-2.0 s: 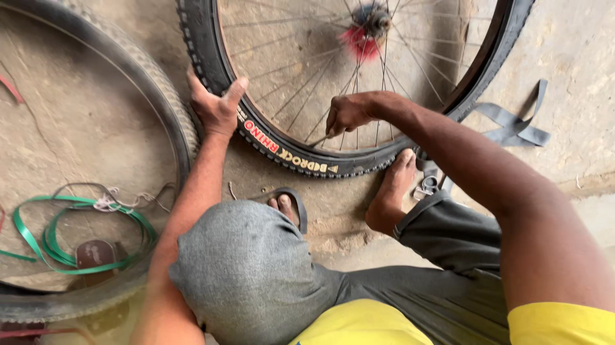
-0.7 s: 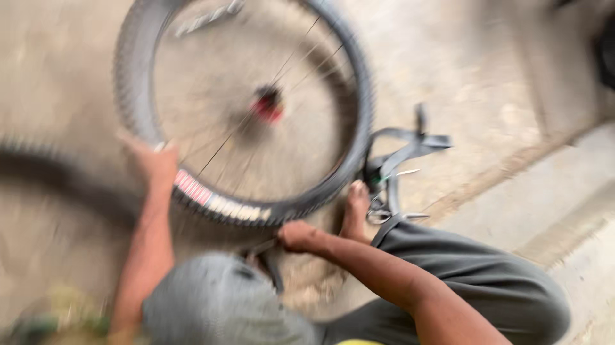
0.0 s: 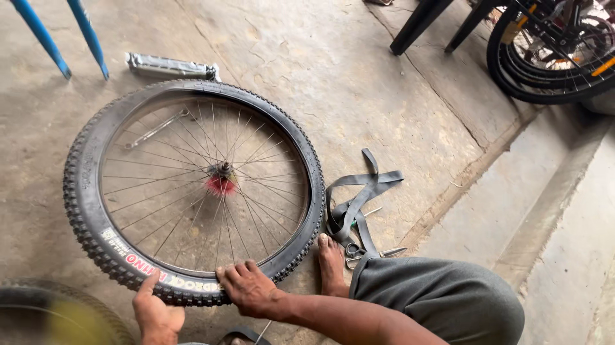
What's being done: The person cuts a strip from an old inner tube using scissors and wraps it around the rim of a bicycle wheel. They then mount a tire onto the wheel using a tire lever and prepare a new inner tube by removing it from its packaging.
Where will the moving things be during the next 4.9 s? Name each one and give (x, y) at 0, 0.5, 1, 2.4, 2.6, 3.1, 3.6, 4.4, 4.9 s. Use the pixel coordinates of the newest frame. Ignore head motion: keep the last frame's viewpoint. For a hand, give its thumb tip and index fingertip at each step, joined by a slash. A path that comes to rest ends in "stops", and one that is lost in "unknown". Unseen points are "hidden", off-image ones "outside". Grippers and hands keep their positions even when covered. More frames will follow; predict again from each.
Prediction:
bicycle wheel with Bedrock Rhino tire: (204, 188) (198, 191) (210, 191) (215, 197) (209, 188) (206, 183) (204, 188) (213, 188) (213, 188)
metal tire lever: (262, 332) (263, 332) (272, 321) stops
printed plastic inner tube packet: (173, 67) (173, 67) (173, 67) (210, 54) (242, 76) (216, 147) (226, 203) (202, 157) (245, 151)
left hand: (152, 266)/(157, 259) (133, 251)/(83, 262) (155, 244)/(107, 229) (146, 259)/(113, 236) (142, 248)/(86, 234) (146, 249)/(78, 244) (152, 252)/(99, 270) (219, 208)/(170, 167) (268, 205)/(236, 176)
right hand: (239, 290)/(218, 268) (221, 304)/(201, 271) (218, 122)/(217, 124) (235, 54)/(241, 45) (265, 50)/(273, 52) (236, 111)/(247, 108) (227, 146)/(234, 149) (214, 116)/(211, 115) (226, 125)/(216, 113)

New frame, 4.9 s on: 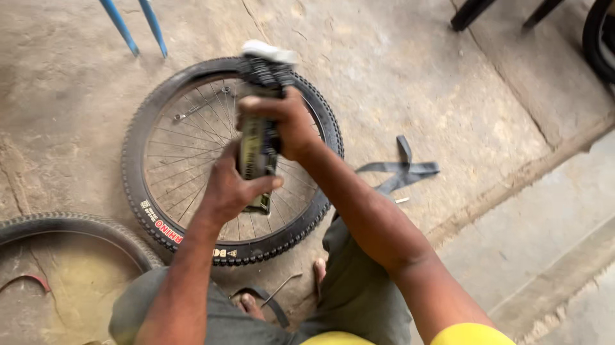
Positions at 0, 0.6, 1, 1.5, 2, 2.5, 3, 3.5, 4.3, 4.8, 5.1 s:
printed plastic inner tube packet: (260, 129) (261, 125) (286, 119) (280, 103) (265, 105) (223, 151) (227, 162) (227, 148) (236, 141) (212, 150) (215, 133)
left hand: (279, 181)/(257, 152) (286, 176)/(268, 160) (283, 169)/(259, 155) (276, 173)/(243, 137) (234, 139)/(215, 125) (181, 134)/(184, 128) (172, 135)/(178, 142) (223, 144)/(210, 148) (222, 140)/(217, 145) (185, 134)/(195, 149) (207, 137)/(212, 150)
right hand: (244, 105)/(240, 92) (245, 101)/(267, 78) (300, 70)/(284, 76) (281, 86)/(280, 89) (258, 114)/(247, 102) (229, 178)/(218, 140) (218, 183)/(212, 153) (215, 165)/(212, 126) (240, 117)/(237, 124) (215, 156)/(214, 105) (212, 156)/(210, 114)

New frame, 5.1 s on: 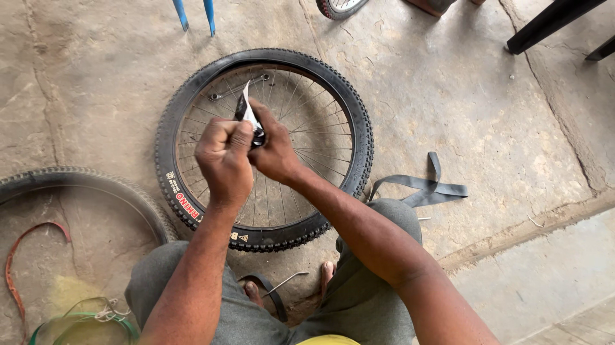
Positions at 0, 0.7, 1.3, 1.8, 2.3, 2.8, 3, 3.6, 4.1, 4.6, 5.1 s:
printed plastic inner tube packet: (250, 120) (263, 141) (270, 143) (259, 128) (281, 146) (281, 146) (280, 144) (265, 154) (258, 163) (267, 154) (242, 151)
left hand: (244, 122)/(245, 136) (261, 126)/(250, 116) (266, 130)/(251, 115) (274, 130)/(254, 120) (288, 143)/(268, 115) (287, 144)/(266, 127) (286, 145)/(270, 139) (259, 122)/(253, 123) (254, 132)/(255, 136) (262, 127)/(253, 129) (238, 118)/(233, 126)
right hand: (243, 141)/(248, 100) (255, 126)/(253, 95) (291, 95)/(279, 109) (285, 99)/(286, 85) (311, 87)/(279, 85) (313, 95)/(267, 94) (309, 95)/(264, 96) (286, 112)/(247, 104) (264, 120)/(262, 122) (271, 106)/(268, 110) (245, 148)/(239, 120)

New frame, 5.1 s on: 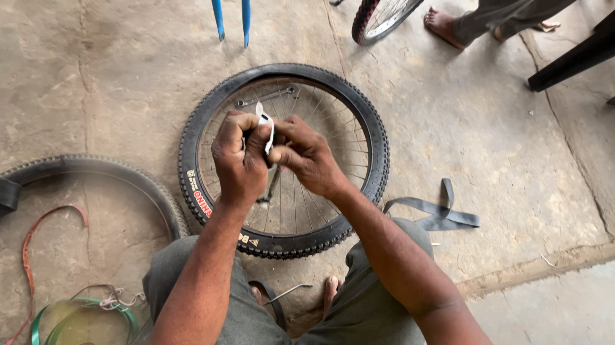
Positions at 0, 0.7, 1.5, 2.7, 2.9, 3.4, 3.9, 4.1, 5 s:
printed plastic inner tube packet: (266, 156) (262, 165) (274, 157) (212, 161) (224, 148) (207, 164) (277, 133) (261, 146) (258, 177)
left hand: (267, 125)/(261, 131) (266, 128)/(259, 135) (271, 141)/(257, 150) (185, 136)/(177, 153) (209, 127)/(199, 149) (112, 110)/(127, 119) (135, 122)/(127, 117) (266, 148)/(256, 115) (295, 159)/(282, 111)
right hand: (270, 153)/(266, 127) (268, 158)/(260, 142) (278, 147)/(272, 141) (244, 165)/(241, 137) (227, 181)/(227, 157) (228, 197)/(250, 192) (328, 97)/(332, 102) (284, 116)/(293, 122) (276, 128)/(281, 123)

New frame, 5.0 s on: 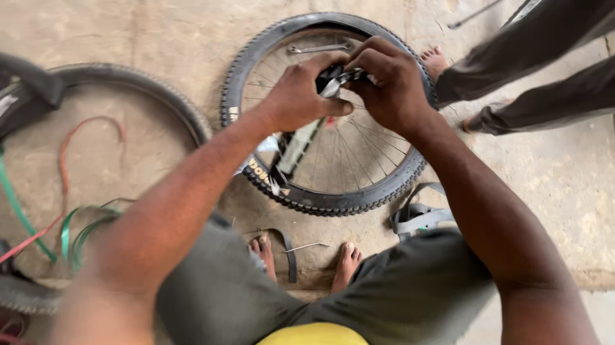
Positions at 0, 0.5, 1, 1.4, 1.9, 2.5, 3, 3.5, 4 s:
bicycle wheel with Bedrock Rhino tire: (329, 113) (329, 113) (320, 118) (326, 140) (329, 172) stops
printed plastic inner tube packet: (309, 125) (367, 107) (375, 118) (384, 128) outside (373, 225) (383, 240) (356, 236) (236, 120)
new black inner tube with yellow lettering: hidden hidden hidden hidden hidden (361, 211) (363, 206) (345, 197) (399, 109)
left hand: (352, 113)/(348, 59) (312, 204)/(313, 170) (298, 209)/(319, 195) (326, 233)/(343, 208) (335, 145)/(336, 134) (402, 216)/(382, 141) (389, 174)/(364, 118) (327, 118)/(333, 112) (141, 56)/(155, 45)
right hand: (341, 76)/(349, 70) (379, 87)/(383, 85) unknown

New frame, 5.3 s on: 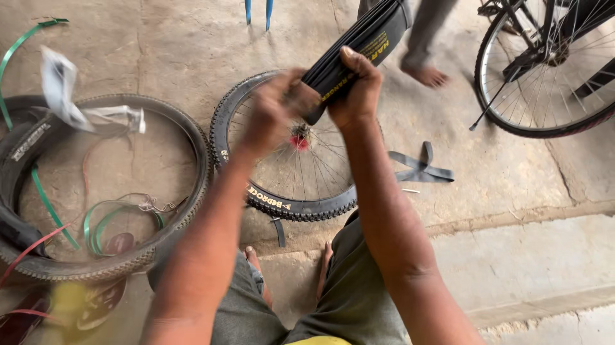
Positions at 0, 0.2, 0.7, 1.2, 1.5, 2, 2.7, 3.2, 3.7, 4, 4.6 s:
new black inner tube with yellow lettering: (356, 58) (357, 65) (377, 69) (294, 94) (284, 119) (284, 124) (285, 132) (302, 132) (331, 83) (316, 91) (305, 114)
left hand: (279, 82)/(294, 79) (342, 124)/(324, 90) (345, 157)/(314, 157) (310, 110)/(309, 97) (298, 119)/(289, 87) (299, 103)/(267, 71) (250, 85)/(251, 69) (251, 84)/(254, 85) (234, 93)/(229, 97) (326, 129)/(295, 89) (223, 91)/(261, 94)
right hand: (358, 54)/(350, 50) (377, 48)/(350, 49) (400, 50)/(390, 46) (299, 84)/(314, 48) (280, 98)/(297, 54) (271, 137)/(276, 70) (273, 126)/(272, 77) (288, 124)/(283, 82) (352, 61)/(343, 50) (334, 65)/(327, 58) (397, 65)/(371, 51)

